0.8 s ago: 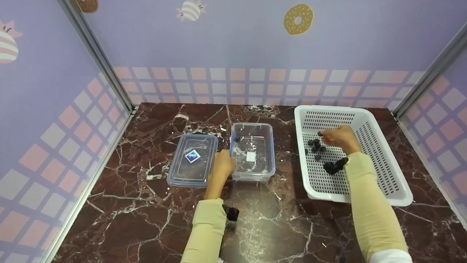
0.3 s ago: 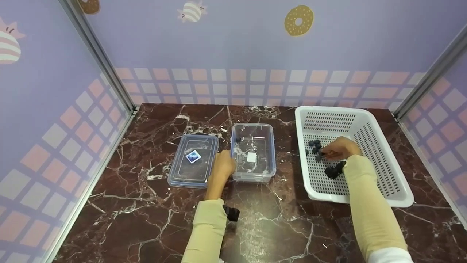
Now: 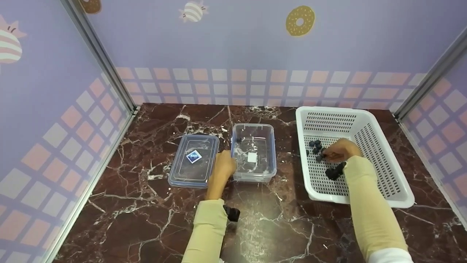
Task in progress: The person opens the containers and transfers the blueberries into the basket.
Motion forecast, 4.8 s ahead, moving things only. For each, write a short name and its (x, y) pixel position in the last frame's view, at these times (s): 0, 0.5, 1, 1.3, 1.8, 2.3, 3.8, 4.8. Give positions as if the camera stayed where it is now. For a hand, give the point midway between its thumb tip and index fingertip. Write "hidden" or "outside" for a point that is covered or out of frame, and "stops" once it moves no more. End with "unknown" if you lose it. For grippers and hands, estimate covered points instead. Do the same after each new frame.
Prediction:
dark blueberry: (239, 140) (239, 140) (239, 140) (239, 140) (239, 140) (239, 140) (241, 138) (279, 121)
right hand: (320, 152) (324, 144) (307, 117) (293, 113) (261, 123) (246, 135) (241, 135) (277, 120)

